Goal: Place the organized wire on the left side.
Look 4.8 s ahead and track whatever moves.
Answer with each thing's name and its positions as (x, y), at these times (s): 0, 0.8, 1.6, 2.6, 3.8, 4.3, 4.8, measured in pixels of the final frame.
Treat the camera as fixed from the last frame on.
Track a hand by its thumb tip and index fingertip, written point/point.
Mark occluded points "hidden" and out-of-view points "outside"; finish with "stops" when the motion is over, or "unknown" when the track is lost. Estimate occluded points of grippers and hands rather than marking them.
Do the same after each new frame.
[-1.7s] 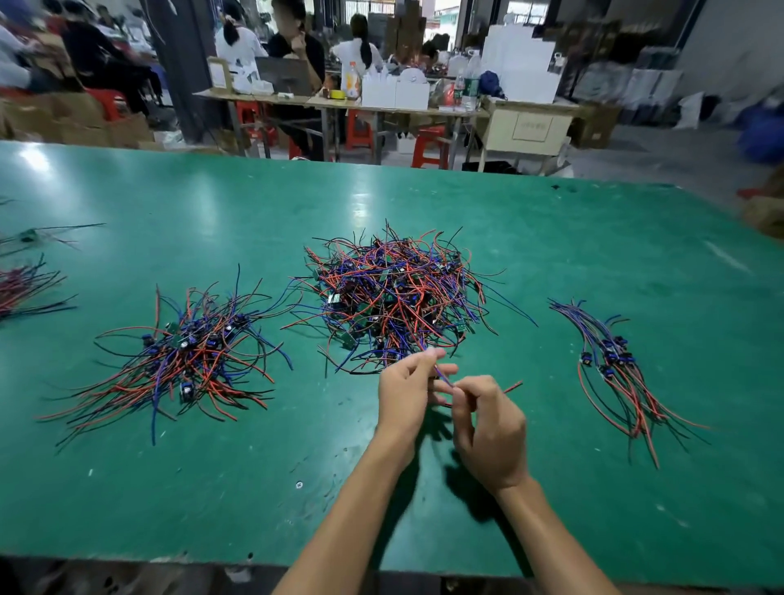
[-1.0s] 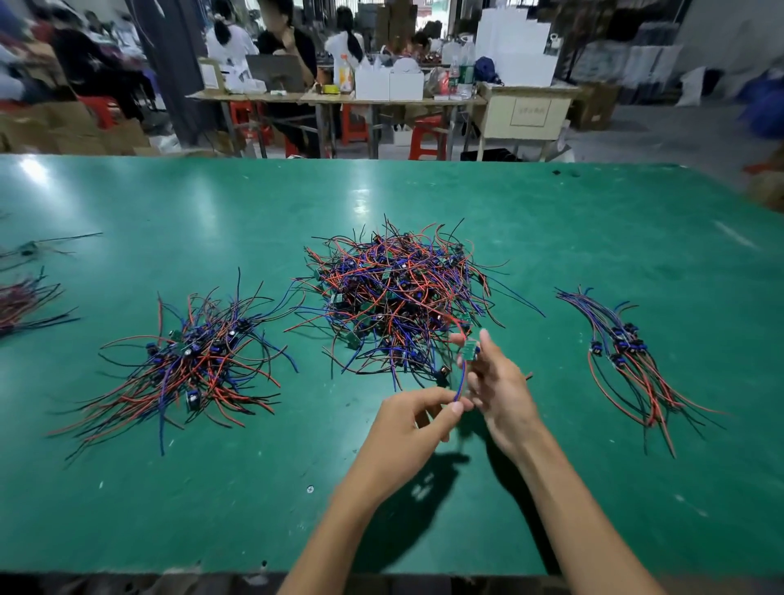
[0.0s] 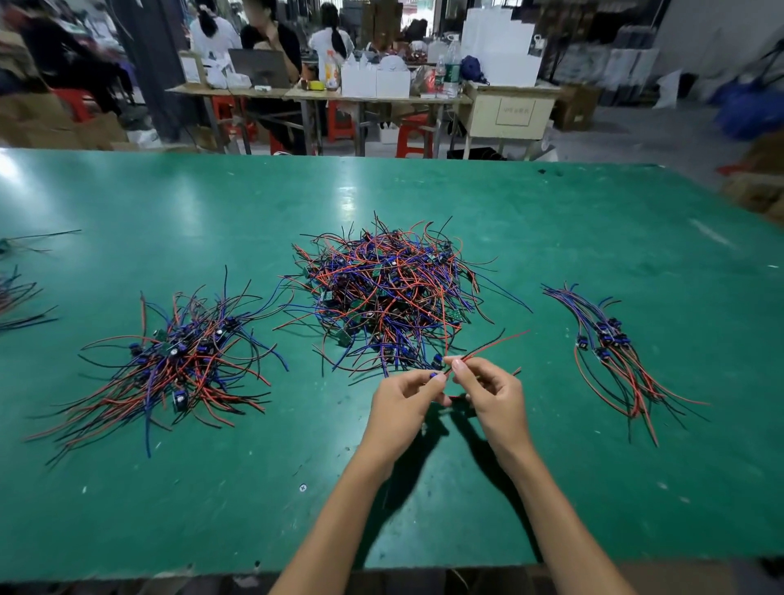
small circuit module with colored wires: (436, 375) (430, 396) (408, 395) (407, 402) (465, 381) (414, 412) (412, 419)
left hand: (443, 375)/(451, 382) (433, 393)/(437, 396) (419, 385)/(417, 404) (416, 389)/(429, 396) (400, 368)/(415, 372) (420, 390)/(431, 394) (419, 400)/(426, 410)
right hand: (454, 364)/(447, 371) (442, 374)/(442, 386) (422, 376)/(405, 380) (457, 340)/(438, 331) (456, 360)/(455, 367) (423, 373)/(414, 369) (436, 356)/(418, 358)

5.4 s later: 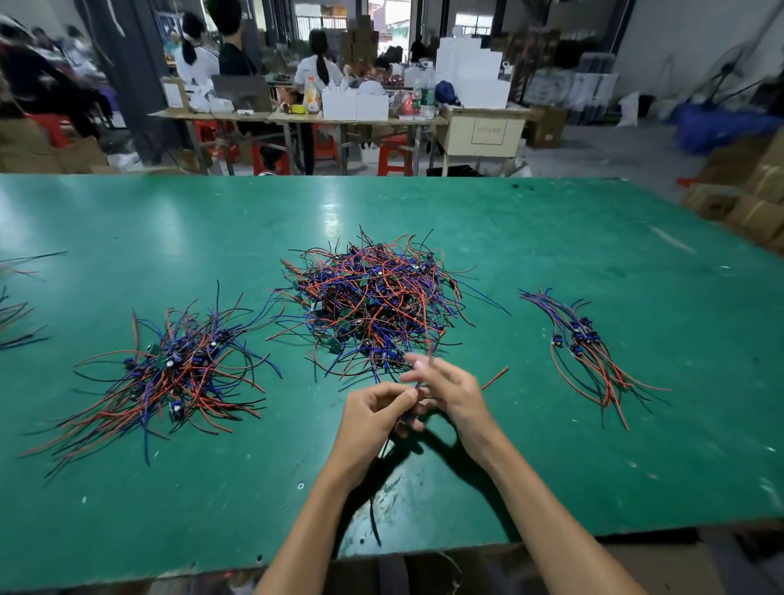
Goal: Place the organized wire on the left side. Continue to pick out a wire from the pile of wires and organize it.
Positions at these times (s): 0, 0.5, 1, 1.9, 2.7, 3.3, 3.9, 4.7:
small circuit module with colored wires: (408, 411) (444, 382) (438, 381) (443, 381) (558, 335) (558, 335) hidden hidden
short loose red wire: (494, 379) (494, 379) (494, 379) hidden hidden (409, 402) (225, 363) hidden
short loose black wire: (419, 397) (419, 397) (419, 397) (419, 397) (419, 397) (414, 394) (410, 391) (396, 388)
left hand: (414, 393)/(421, 398) (395, 400)/(401, 401) (390, 405)/(392, 396) (385, 399)/(379, 385) (343, 380)/(356, 381) (404, 411)/(407, 396) (238, 349)/(232, 344) (378, 389)/(386, 400)
right hand: (417, 358)/(404, 360) (458, 359)/(449, 359) (458, 364)/(448, 362) (467, 359)/(458, 358) (438, 377)/(439, 371) (402, 375)/(402, 371) (414, 398)/(418, 389) (417, 392)/(417, 391)

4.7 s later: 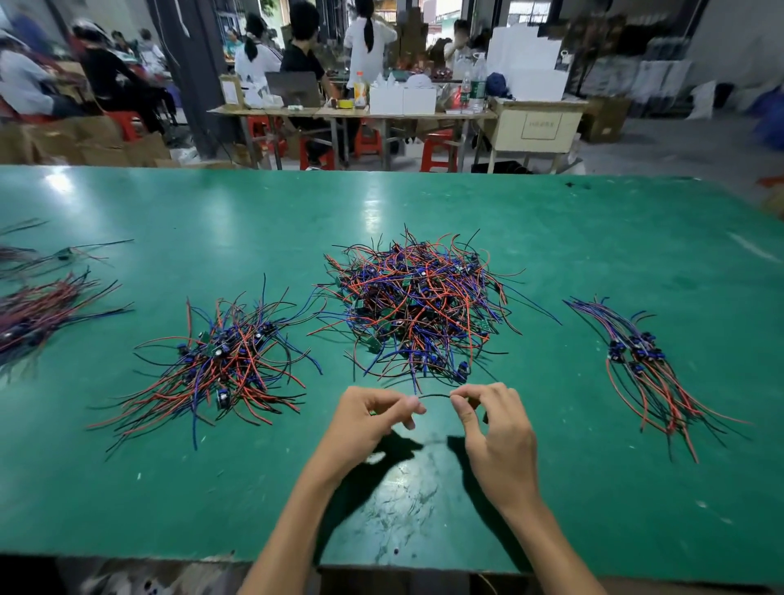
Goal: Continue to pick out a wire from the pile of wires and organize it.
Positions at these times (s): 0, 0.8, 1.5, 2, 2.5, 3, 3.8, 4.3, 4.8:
short loose black wire: (435, 395) (375, 362) hidden hidden hidden hidden hidden hidden hidden
small circuit module with colored wires: (461, 372) (461, 372) (461, 372) (469, 380) (484, 391) (491, 380) (490, 379) (414, 345) (234, 348)
left hand: (418, 395)/(425, 406) (376, 360)/(365, 355) (362, 362)/(361, 367) (423, 387)/(415, 370) (454, 403)/(445, 409) (434, 403)/(441, 395) (448, 416)/(447, 403) (412, 352)/(421, 362) (239, 359)/(224, 345)
right hand: (457, 401)/(457, 399) (447, 412)/(442, 413) (465, 394)/(476, 361) (464, 380)/(472, 378) (489, 372)/(495, 375) (504, 369)/(512, 370) (508, 372)/(515, 365) (495, 374)/(487, 357) (451, 384)/(459, 385)

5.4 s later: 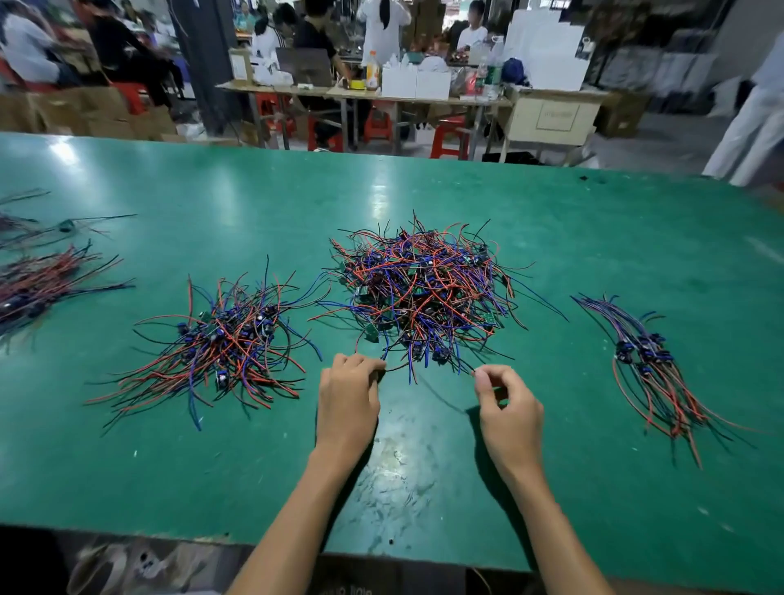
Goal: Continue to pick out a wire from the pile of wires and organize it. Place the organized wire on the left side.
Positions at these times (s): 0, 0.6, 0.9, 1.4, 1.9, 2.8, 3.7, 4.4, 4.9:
small circuit module with colored wires: hidden (423, 364) (426, 380) (408, 392) (409, 392) (425, 358) (451, 376) (486, 380) (447, 404)
left hand: (371, 375)/(381, 363) (425, 397)/(426, 401) (440, 423)/(449, 408) (421, 397)/(412, 394) (394, 396)/(409, 389) (410, 357)/(424, 355) (432, 367)/(439, 366) (434, 402)/(442, 374) (445, 393)/(454, 384)
right hand: (478, 373)/(476, 380) (464, 379)/(465, 389) (441, 414)/(438, 392) (432, 394)/(445, 404) (426, 398)/(431, 398) (445, 387)/(442, 395) (475, 370)/(459, 381) (490, 364)/(488, 375) (443, 372)/(445, 389)

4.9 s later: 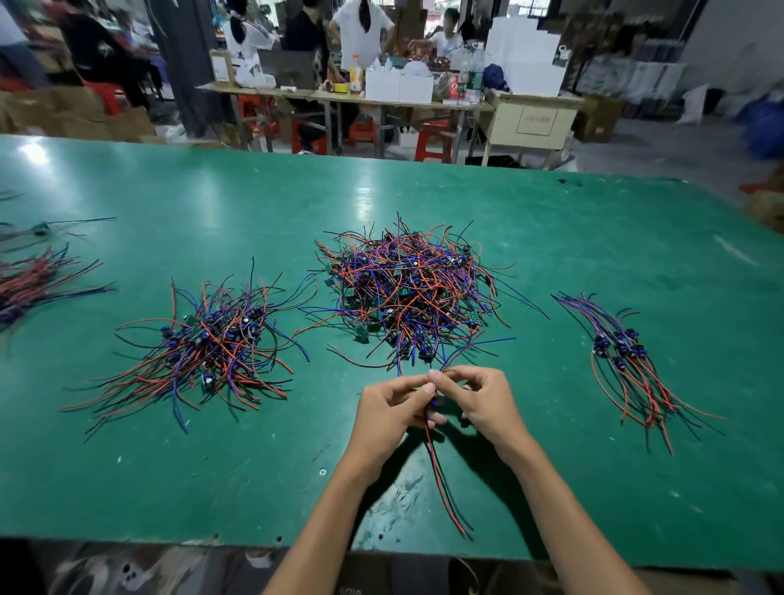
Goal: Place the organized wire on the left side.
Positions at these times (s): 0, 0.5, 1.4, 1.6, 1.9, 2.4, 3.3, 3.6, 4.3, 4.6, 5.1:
small circuit module with colored wires: (434, 400) (428, 408) (432, 408) (436, 410) (441, 414) (396, 377) (444, 395) (434, 400) (424, 406) (425, 416) (428, 411)
left hand: (432, 389)/(440, 380) (427, 389)/(433, 395) (438, 398)/(441, 407) (441, 403)/(444, 412) (449, 408)/(449, 415) (390, 358)/(397, 365) (433, 373)/(442, 379) (438, 391)/(440, 380) (434, 397)/(429, 406) (433, 414)/(427, 418) (438, 393)/(441, 404)
right hand: (429, 369)/(431, 385) (428, 371)/(431, 381) (465, 355)/(449, 354) (479, 350)/(465, 348) (493, 355)/(483, 356) (397, 416)/(407, 383) (457, 374)/(457, 396) (438, 377)/(433, 383) (443, 377)/(431, 383) (474, 365)/(460, 370) (454, 364)/(437, 373)

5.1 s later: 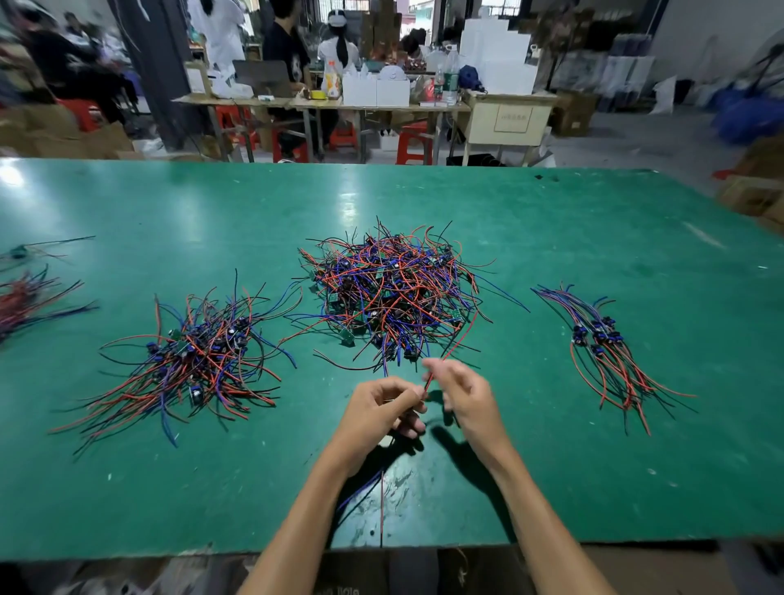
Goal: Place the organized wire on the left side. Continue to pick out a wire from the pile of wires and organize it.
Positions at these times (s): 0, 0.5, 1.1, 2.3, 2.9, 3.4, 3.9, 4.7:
small circuit module with colored wires: (414, 409) (466, 374) (484, 371) (477, 378) (599, 295) (599, 326) stops
small circuit module with colored wires: hidden hidden hidden hidden hidden hidden (472, 292) (424, 363)
left hand: (422, 391)/(426, 401) (423, 408)/(427, 404) (394, 395)/(402, 386) (390, 385)/(380, 375) (380, 372)/(386, 376) (379, 373)/(385, 375) (358, 365)/(363, 364) (424, 369)/(426, 362)
right hand: (435, 361)/(420, 371) (488, 353)/(468, 357) (498, 358)/(487, 357) (503, 369)/(494, 357) (605, 312)/(597, 309) (485, 323)/(515, 295) (498, 315)/(496, 322) (426, 385)/(423, 395)

